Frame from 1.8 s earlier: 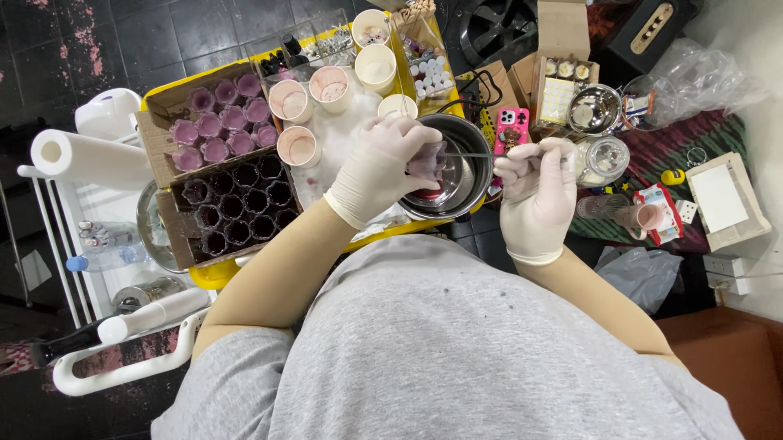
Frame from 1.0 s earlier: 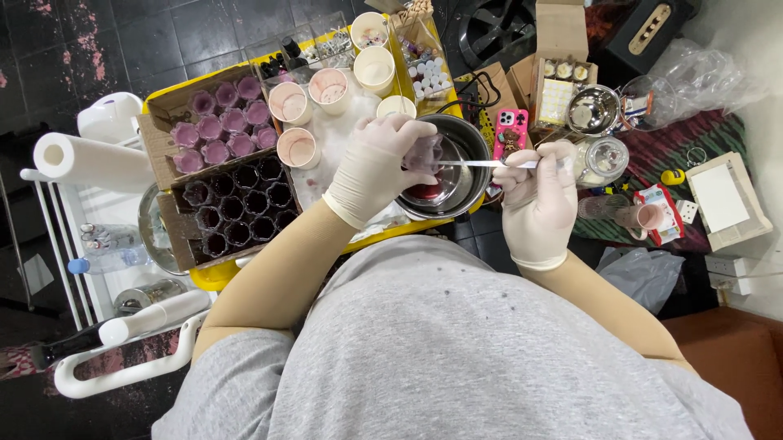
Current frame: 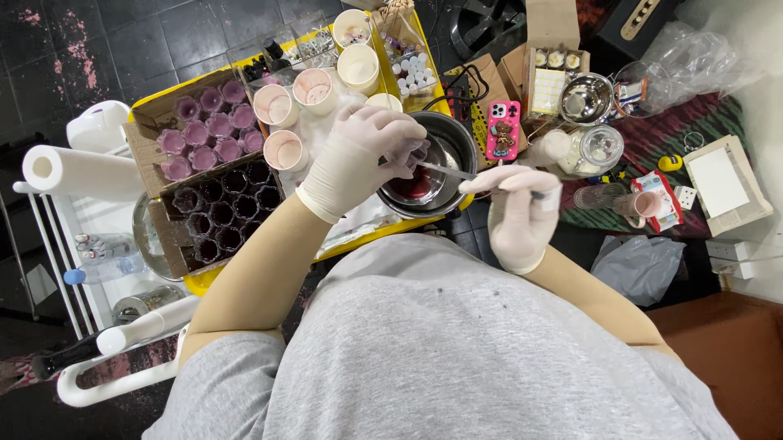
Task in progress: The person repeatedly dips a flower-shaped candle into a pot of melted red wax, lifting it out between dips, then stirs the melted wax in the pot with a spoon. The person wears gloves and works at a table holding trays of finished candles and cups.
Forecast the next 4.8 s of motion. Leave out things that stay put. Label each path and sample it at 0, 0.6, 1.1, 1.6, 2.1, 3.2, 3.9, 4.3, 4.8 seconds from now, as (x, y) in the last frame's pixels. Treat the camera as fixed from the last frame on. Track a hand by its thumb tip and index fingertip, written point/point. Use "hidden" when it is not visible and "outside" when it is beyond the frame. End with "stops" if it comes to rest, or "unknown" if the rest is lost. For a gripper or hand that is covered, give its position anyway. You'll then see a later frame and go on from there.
long metal spoon: (455, 172) (454, 181) (457, 182) (469, 175) (467, 170) (465, 171) (460, 180) (472, 175) (471, 171)
left hand: (407, 177)/(420, 137) (407, 177)/(419, 134) (404, 174)/(418, 131) (409, 180)/(420, 135) (411, 176)/(424, 134) (405, 180)/(407, 144) (404, 160)/(404, 149) (401, 171)/(408, 149) (396, 163)/(407, 151)
right hand: (524, 184)/(515, 180) (517, 208)/(511, 204) (537, 200)/(529, 196) (548, 194)/(540, 189) (536, 182)/(526, 178) (526, 185)/(520, 181) (522, 196)/(517, 191) (527, 185)/(523, 180) (524, 176)/(519, 172)

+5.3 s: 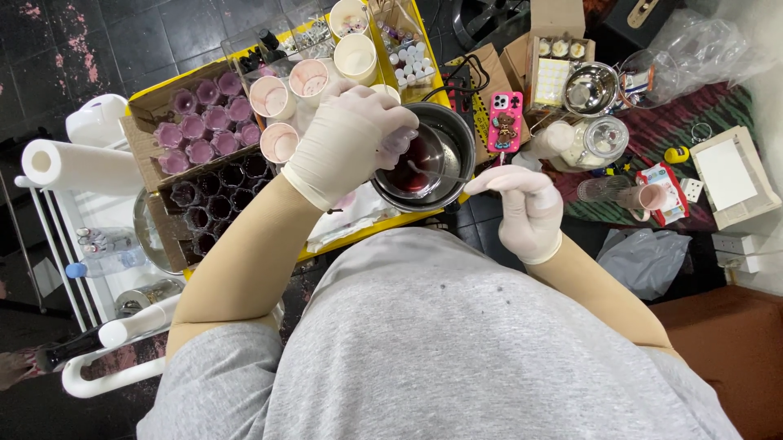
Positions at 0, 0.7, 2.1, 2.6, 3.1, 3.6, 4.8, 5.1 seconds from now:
purple-tinted flower-shaped candle glass: (394, 142) (397, 150) (374, 144) (375, 143) (375, 149) (372, 151) (141, 141) (125, 110)
long metal spoon: (458, 178) (444, 178) (447, 168) (412, 179) (415, 172) (419, 176) (433, 140) (442, 145)
left hand: (399, 145)/(411, 131) (395, 159)/(404, 144) (394, 178)/(374, 133) (394, 178)/(367, 131) (387, 185)/(371, 139) (377, 181)/(383, 143) (160, 164)/(125, 125) (145, 119)/(107, 99)
right hand: (509, 186)/(501, 182) (483, 182)/(473, 181) (495, 163)/(488, 164) (435, 194)/(428, 194) (444, 187)/(438, 186) (454, 183)/(444, 183) (477, 141)/(468, 141) (488, 150)/(479, 151)

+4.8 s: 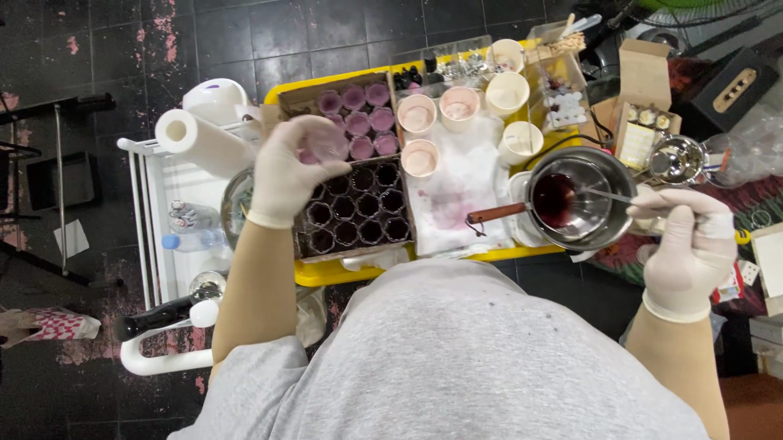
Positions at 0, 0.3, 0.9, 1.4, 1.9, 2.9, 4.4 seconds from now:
purple-tinted flower-shaped candle glass: (323, 143) (272, 104) (294, 106) hidden hidden (326, 110) (326, 110)
long metal spoon: (621, 198) (623, 204) (625, 214) (626, 211) (623, 216) (641, 220) (635, 220)
left hand: (350, 169)/(331, 128) (297, 118)/(271, 93) (312, 118)/(285, 101) (317, 121)/(274, 97) (308, 113)/(267, 95) (503, 235)/(490, 222) (505, 232)/(493, 226)
right hand: (678, 209)/(668, 208) (686, 219)/(673, 218) (689, 233)/(672, 228) (717, 239)/(709, 226) (704, 245)/(698, 228) (719, 233)/(709, 220) (706, 231)/(697, 219)

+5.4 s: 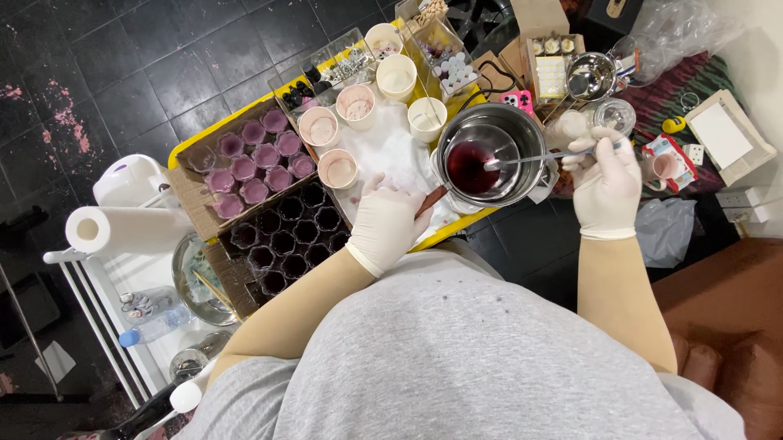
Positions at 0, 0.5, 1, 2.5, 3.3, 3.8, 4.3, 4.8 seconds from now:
long metal spoon: (547, 156) (574, 146) (577, 145) (569, 146) (568, 135) (538, 147) (550, 163) (545, 153)
right hand: (608, 140)/(598, 132) (648, 121)/(637, 120) (655, 117)/(643, 117) (641, 123)/(630, 115) (655, 107)/(642, 107) (593, 136)/(586, 130) (607, 152)/(595, 145) (575, 159)/(571, 156)

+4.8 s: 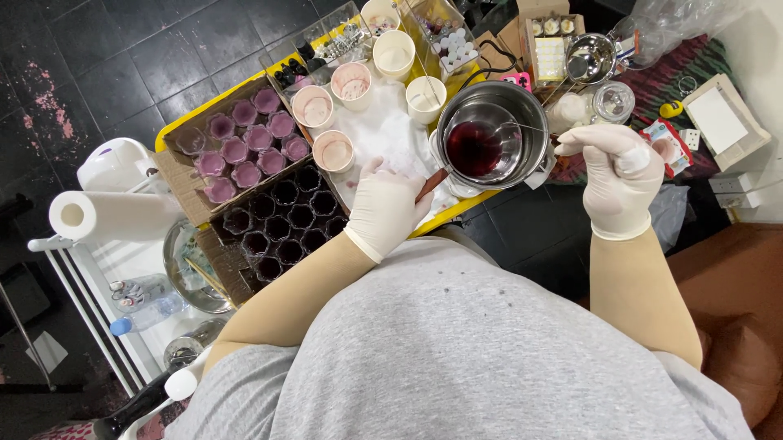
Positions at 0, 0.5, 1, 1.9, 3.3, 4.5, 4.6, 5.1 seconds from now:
long metal spoon: (551, 134) (540, 150) (565, 123) (529, 156) (522, 167) (526, 161) stops
right hand: (582, 140)/(578, 138) (564, 155)/(558, 153) (644, 108)/(628, 105) (547, 161)/(537, 153) (550, 167)/(543, 158) (569, 155)/(563, 143) (571, 154)/(565, 141) (553, 162)/(547, 149)

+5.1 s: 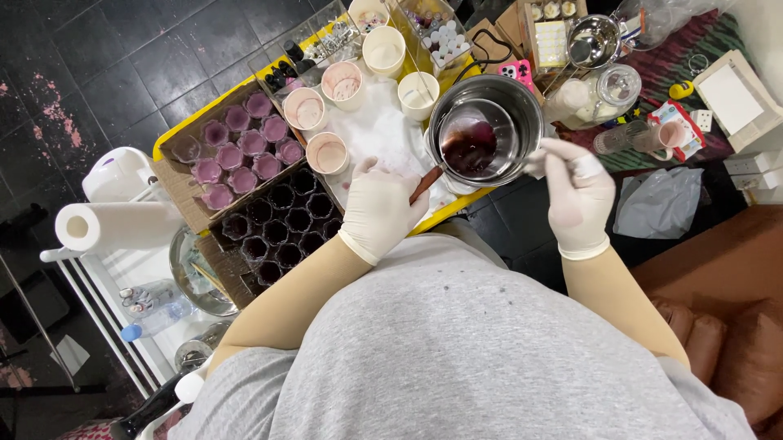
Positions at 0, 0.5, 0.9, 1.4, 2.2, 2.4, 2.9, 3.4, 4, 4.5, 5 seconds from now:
long metal spoon: (521, 156) (521, 154) (521, 151) (528, 152) (543, 138) (538, 140) (553, 138) (556, 131) (564, 130) (585, 124) (544, 134)
left hand: (424, 192)/(410, 198) (425, 192)/(411, 197) (425, 191)/(412, 196) (427, 191)/(414, 199) (433, 190)/(420, 197) stops
right hand: (549, 158)/(543, 145) (552, 161)/(544, 152) (555, 158)/(549, 148) (578, 149)/(573, 136) (611, 121)/(603, 106) (605, 121)/(597, 106) (608, 119)/(601, 106) (621, 110)/(616, 96) (629, 105)/(624, 93) (626, 124)/(619, 118) (557, 137)/(552, 125)

